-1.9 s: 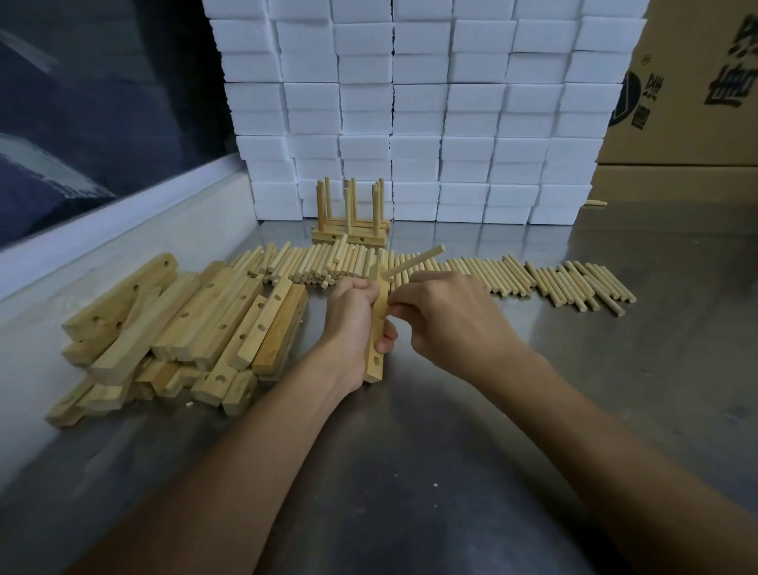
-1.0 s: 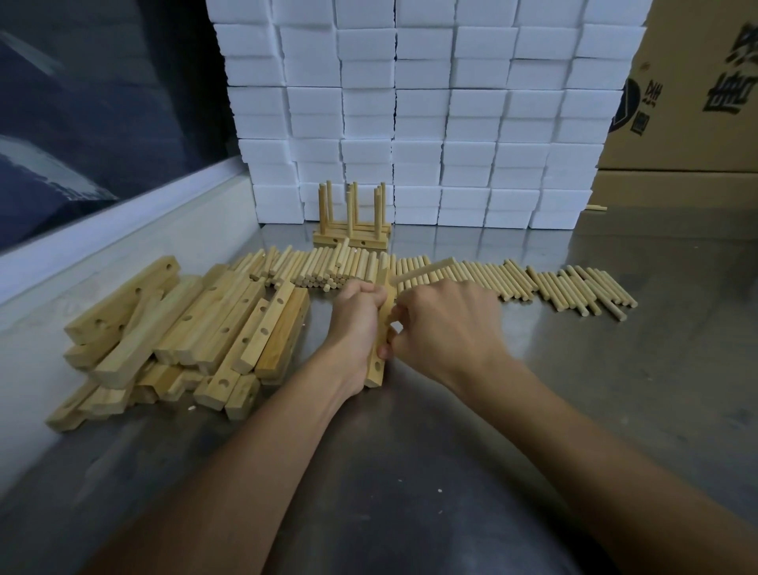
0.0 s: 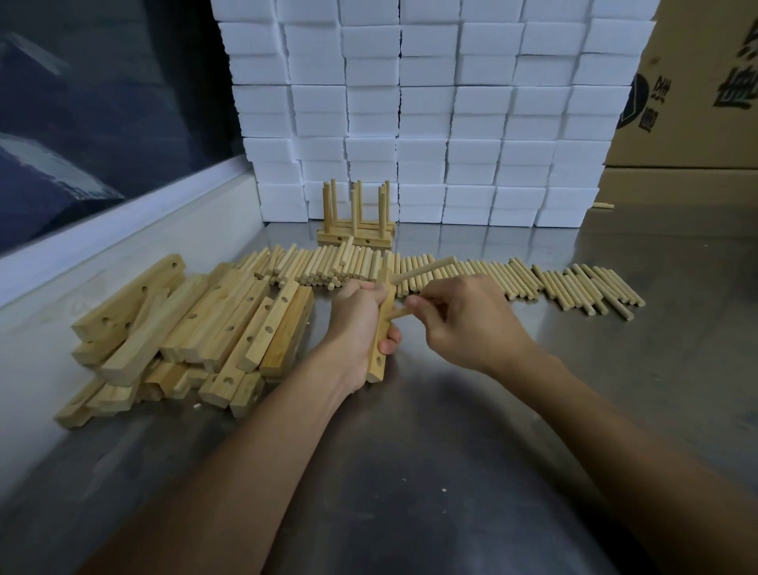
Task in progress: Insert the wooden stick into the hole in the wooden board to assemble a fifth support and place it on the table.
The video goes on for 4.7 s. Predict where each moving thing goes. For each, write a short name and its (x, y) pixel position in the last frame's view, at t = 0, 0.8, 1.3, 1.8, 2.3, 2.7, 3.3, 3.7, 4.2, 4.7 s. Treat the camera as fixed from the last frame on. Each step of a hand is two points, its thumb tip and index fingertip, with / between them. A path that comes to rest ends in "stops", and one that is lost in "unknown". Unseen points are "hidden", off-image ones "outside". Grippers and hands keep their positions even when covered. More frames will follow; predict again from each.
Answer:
drilled wooden bar with peg: (383, 322) (364, 317) (367, 319) (367, 318) (367, 320) (365, 318) (360, 308) (367, 302) stops
thin wooden dowel: (410, 309) (396, 283) (402, 284) (398, 285) (398, 284) (397, 284) (349, 265) (383, 260) (392, 271) (399, 276)
thin wooden dowel: hidden hidden hidden (457, 262) (493, 302) (495, 272) (414, 300) (414, 307) (409, 317) (392, 321)
left hand: (379, 289)/(386, 292) (361, 283)/(369, 287) (362, 281)/(371, 288) (363, 281)/(371, 286) (364, 280)/(372, 285) (367, 284)/(382, 287) (352, 279)/(376, 280) (361, 274)/(382, 286) (362, 283)/(375, 274) (363, 286)/(369, 271)
right hand: (410, 296)/(423, 321) (456, 304)/(463, 293) (431, 278)/(448, 282) (470, 265)/(471, 267) (501, 263)/(488, 265) (493, 262)/(476, 268) (429, 282)/(418, 298) (426, 291)/(417, 304) (418, 309)/(406, 304) (400, 300)/(406, 307)

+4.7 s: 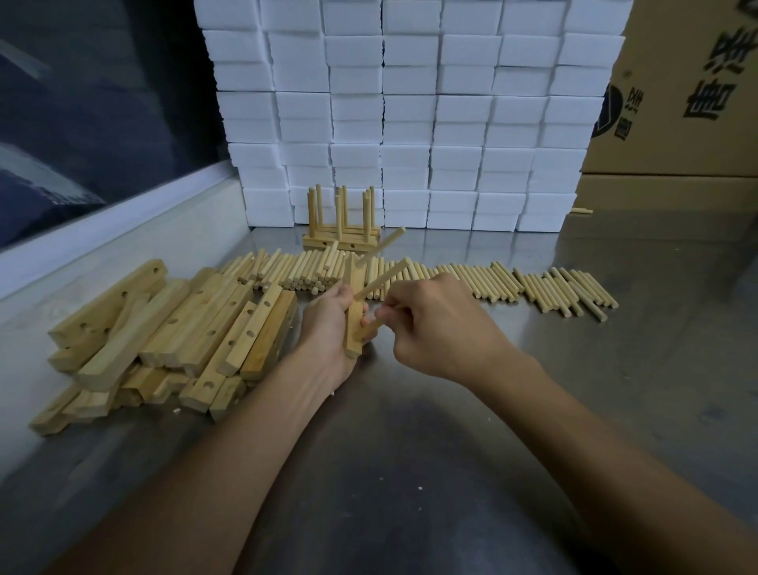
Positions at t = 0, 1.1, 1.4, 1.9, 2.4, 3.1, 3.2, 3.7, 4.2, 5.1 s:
drilled wooden bar with peg: (355, 308) (357, 310) (356, 309) (353, 308) (350, 301) (394, 303) (391, 305) (397, 250) (357, 242) (340, 248)
thin wooden dowel: (381, 280) (392, 287) (391, 290) (373, 291) (371, 268) (404, 265) (403, 265) (410, 211) (354, 215) (339, 219)
thin wooden dowel: (372, 324) hidden hidden hidden (407, 293) (451, 269) (450, 272) (454, 220) (385, 209) (367, 220)
left hand: (346, 290)/(352, 275) (355, 290)/(367, 281) (354, 292)/(361, 281) (349, 291)/(351, 276) (351, 294)/(365, 294) (366, 296)/(362, 285) (364, 296)/(361, 284) (376, 301)/(365, 304) stops
right hand: (379, 303)/(386, 310) (367, 331)/(381, 325) (358, 326)/(386, 339) (359, 321)/(381, 329) (375, 325)/(403, 314) (439, 305)/(440, 292) (438, 309)/(435, 300) (442, 255)/(442, 250) (392, 233)/(393, 237) (395, 231)/(391, 239)

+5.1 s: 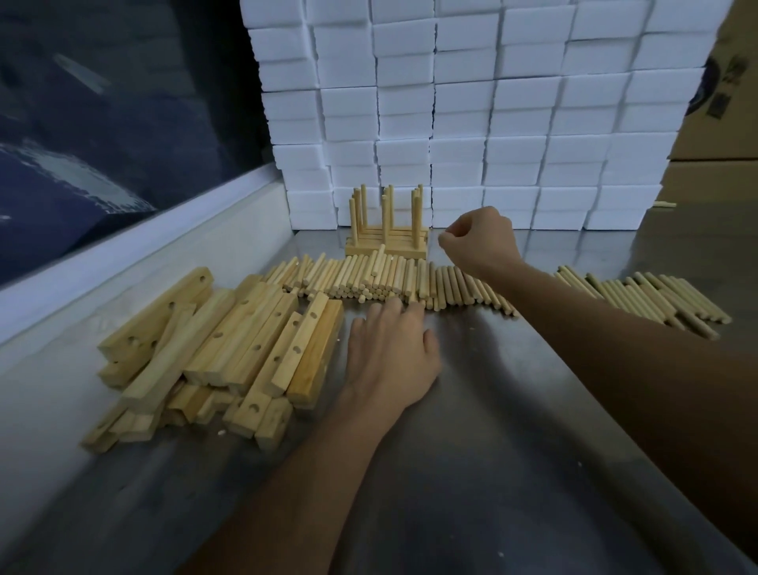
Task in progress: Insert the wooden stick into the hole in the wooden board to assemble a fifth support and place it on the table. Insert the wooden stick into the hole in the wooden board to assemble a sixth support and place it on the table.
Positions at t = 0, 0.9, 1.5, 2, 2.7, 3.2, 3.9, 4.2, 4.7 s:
amber drilled wooden bar: (315, 352) hidden hidden (444, 308) (449, 341) (426, 329) (394, 315) stops
left hand: (428, 318)/(420, 315) (334, 316)/(336, 295) (368, 321)/(356, 312) (443, 303)/(442, 297) (456, 296)/(467, 306) (425, 296)/(454, 303) (388, 287)/(413, 290) stops
right hand: (448, 232)/(445, 241) (508, 290)/(500, 298) (506, 293)/(500, 300) (503, 287)/(497, 292) (467, 289)/(461, 305) (466, 309)/(466, 315) (465, 301)/(471, 286) (461, 297)/(465, 295) (476, 282)/(485, 293)

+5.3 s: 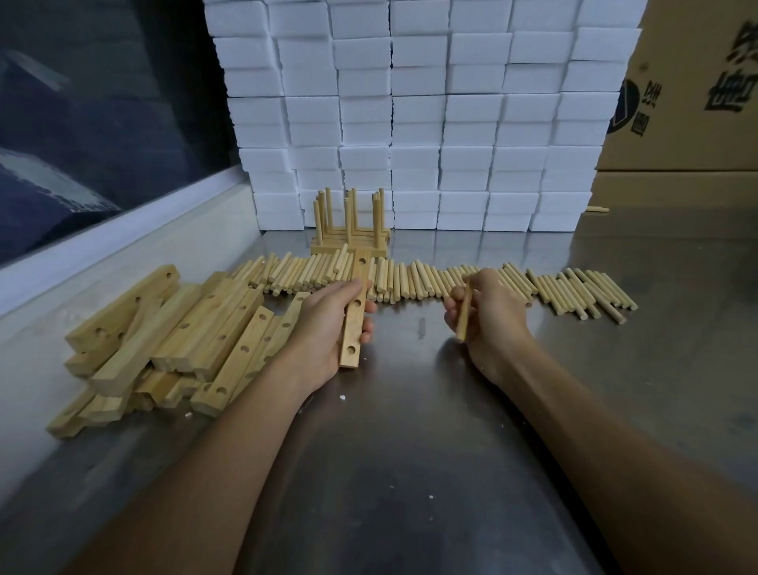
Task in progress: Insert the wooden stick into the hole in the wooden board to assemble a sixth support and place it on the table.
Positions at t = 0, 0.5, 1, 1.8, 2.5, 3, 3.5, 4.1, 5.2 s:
amber drilled wooden bar: (355, 311) (356, 311) (356, 311) (378, 315) (393, 314) (395, 310) (393, 307) (371, 325) (344, 316)
thin wooden dowel: (464, 313) (455, 274) (450, 283) (414, 288) (426, 300) hidden hidden (419, 293) (361, 253)
left hand: (362, 284)/(375, 288) (363, 284)/(375, 288) (364, 285)/(375, 289) (396, 303)/(401, 269) (407, 315)/(414, 281) (410, 308)/(421, 274) (407, 305)/(416, 265) (386, 305)/(387, 284) (339, 287)/(357, 294)
right hand: (465, 280)/(459, 283) (448, 278)/(448, 285) (443, 273)/(433, 268) (416, 289)/(414, 280) (425, 297)/(420, 305) (430, 291)/(420, 319) (427, 284)/(423, 312) (449, 275)/(440, 313) (380, 277)/(394, 286)

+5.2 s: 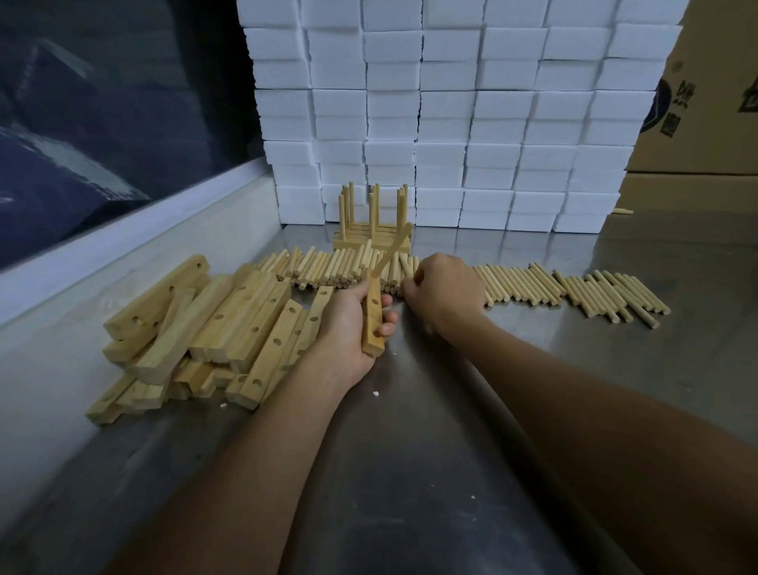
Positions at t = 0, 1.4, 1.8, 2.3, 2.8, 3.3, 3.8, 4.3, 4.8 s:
amber drilled wooden bar: (373, 312) (387, 292) (401, 293) (411, 290) (421, 286) (426, 289) (418, 298) (414, 302) (413, 307)
thin wooden dowel: (392, 249) (398, 229) (433, 228) (460, 243) (477, 259) (484, 266) (451, 262) (436, 237) (438, 242)
thin wooden dowel: hidden hidden (416, 292) (427, 289) (430, 292) (432, 295) (435, 298) (453, 272) (448, 278)
left hand: (369, 282)/(386, 291) (388, 292)/(394, 295) (402, 299)/(417, 293) (413, 301)/(426, 288) (417, 303)/(436, 291) (423, 303)/(442, 287) (417, 299)/(435, 294) (407, 295)/(428, 290) (403, 301)/(428, 294)
right hand: (407, 274)/(421, 284) (471, 282)/(461, 293) (422, 296)/(416, 286) (428, 289)/(427, 285) (434, 285)/(438, 296) (430, 288)/(439, 302) (438, 295)/(436, 296) (425, 273)/(434, 281) (419, 287)/(424, 292)

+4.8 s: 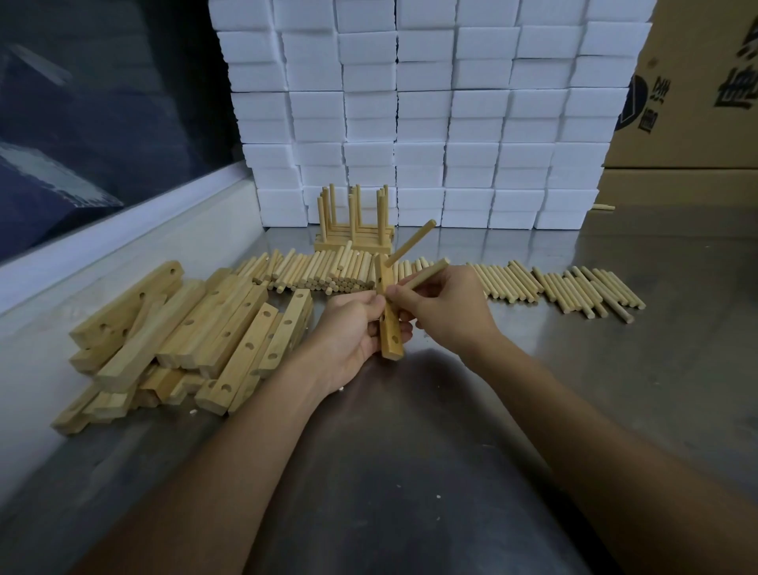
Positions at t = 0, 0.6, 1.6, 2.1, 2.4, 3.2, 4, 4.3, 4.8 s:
amber drilled wooden bar: (388, 307) (364, 299) (367, 296) (362, 294) (363, 297) stops
thin wooden dowel: (411, 242) (371, 236) (376, 235) (386, 239) (389, 238) (400, 239) (391, 236) (355, 233) (328, 251)
thin wooden dowel: (420, 277) (382, 261) (387, 258) (388, 257) (389, 259) (402, 266) (400, 262) (383, 257) (374, 260)
thin wooden dowel: hidden hidden (442, 265) (412, 284) (395, 295) (398, 294) (410, 284) (407, 281) (419, 273)
left hand: (378, 301)/(403, 294) (354, 297)/(374, 290) (359, 293)/(378, 288) (357, 288)/(375, 296) (355, 288)/(375, 295) (359, 293)/(386, 283) (359, 289)/(384, 287) (360, 293)/(378, 290) (372, 302)/(370, 284)
right hand: (392, 288)/(397, 292) (429, 295)/(437, 289) (452, 260)/(456, 269) (455, 259)/(449, 270) (430, 267)/(433, 279) (401, 283)/(405, 290) (378, 305)/(394, 301) (377, 321)/(403, 299) (416, 306)/(420, 291)

